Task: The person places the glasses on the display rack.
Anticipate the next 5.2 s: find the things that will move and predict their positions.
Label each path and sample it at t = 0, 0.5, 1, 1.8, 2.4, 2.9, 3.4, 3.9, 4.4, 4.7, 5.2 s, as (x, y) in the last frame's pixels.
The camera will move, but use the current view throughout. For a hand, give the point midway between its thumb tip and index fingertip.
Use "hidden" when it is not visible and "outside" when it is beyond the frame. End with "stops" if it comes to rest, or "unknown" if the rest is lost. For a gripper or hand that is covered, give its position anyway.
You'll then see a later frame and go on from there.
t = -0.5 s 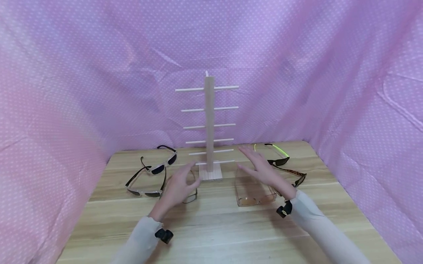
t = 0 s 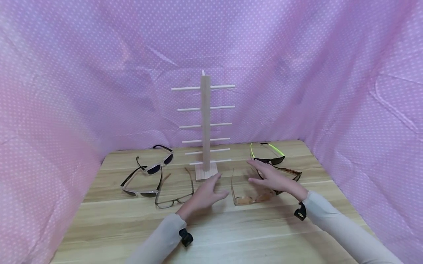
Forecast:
amber-tinted rimless glasses: (253, 198) (253, 198) (253, 198) (251, 196) (251, 194) (250, 193) (247, 183) (254, 182) (257, 170) (254, 165) (239, 172)
left hand: (224, 183) (234, 193) (233, 195) (235, 196) (234, 196) (233, 197) (231, 187) (237, 186) (237, 172) (233, 168) (216, 174)
right hand: (248, 171) (258, 182) (269, 190) (264, 189) (264, 192) (264, 192) (265, 183) (272, 180) (277, 170) (275, 165) (261, 171)

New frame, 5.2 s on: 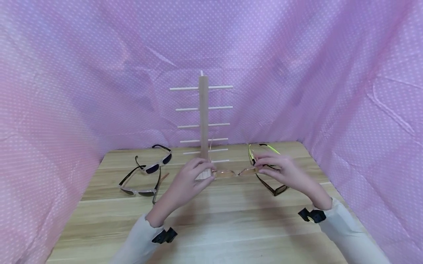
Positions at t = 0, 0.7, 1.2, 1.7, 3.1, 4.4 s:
amber-tinted rimless glasses: (236, 172) (223, 189) (217, 191) (213, 187) (207, 168) (206, 163)
left hand: (214, 174) (201, 193) (196, 195) (193, 192) (188, 171) (188, 165)
right hand: (258, 171) (242, 186) (234, 189) (230, 186) (221, 167) (219, 161)

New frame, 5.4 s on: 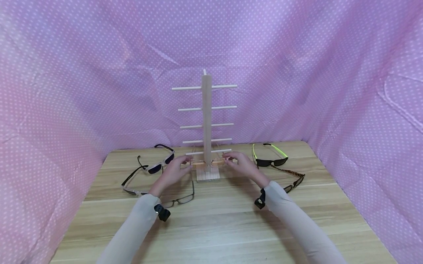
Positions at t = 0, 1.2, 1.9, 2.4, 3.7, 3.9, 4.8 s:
left hand: (191, 163) (182, 164) (172, 171) (165, 178) (155, 197) (155, 199) (155, 205)
right hand: (222, 160) (226, 160) (222, 168) (211, 178) (196, 188) (195, 189) (190, 194)

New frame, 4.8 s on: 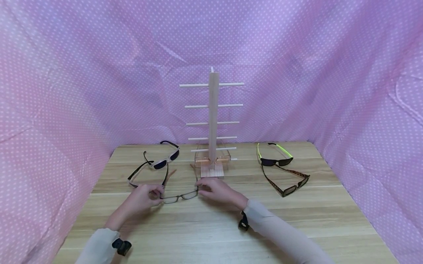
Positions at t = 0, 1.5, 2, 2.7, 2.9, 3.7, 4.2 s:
gray-framed clear eyeglasses: (180, 197) (184, 197) (184, 196) (186, 196) (187, 196) (191, 197) (200, 191)
left hand: (160, 200) (165, 201) (165, 198) (168, 199) (168, 201) (169, 202) (176, 196)
right hand: (195, 191) (198, 195) (198, 195) (200, 195) (201, 194) (209, 194) (217, 188)

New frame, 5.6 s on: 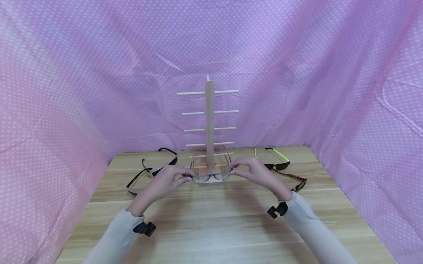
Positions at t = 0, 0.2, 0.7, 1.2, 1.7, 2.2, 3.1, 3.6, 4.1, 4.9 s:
gray-framed clear eyeglasses: (211, 175) (211, 171) (209, 163) (209, 158) stops
left hand: (191, 180) (190, 176) (190, 165) (190, 160) (191, 157) (191, 157) (192, 158) (191, 158) (189, 157) (221, 171)
right hand: (228, 172) (227, 169) (224, 160) (223, 155) (222, 154) (222, 154) (223, 154) (223, 154) (226, 154) (250, 157)

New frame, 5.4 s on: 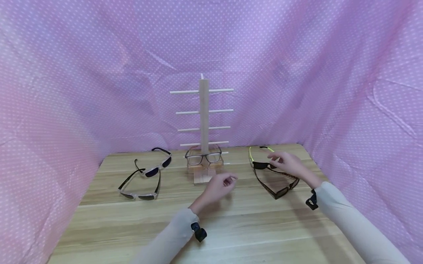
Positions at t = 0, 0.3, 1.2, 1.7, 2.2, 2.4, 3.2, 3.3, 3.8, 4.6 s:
tortoiseshell sunglasses: (288, 188) (288, 188) (288, 188) (288, 188) (287, 188) (284, 189) (277, 194) (276, 195) (267, 197) (260, 190)
left hand: (236, 182) (244, 186) (264, 193) (271, 196) (276, 201) (273, 200) (265, 199) (263, 200) (251, 199) (243, 190)
right hand: (269, 161) (281, 164) (294, 173) (297, 177) (294, 180) (292, 181) (291, 187) (291, 189) (286, 196) (279, 190)

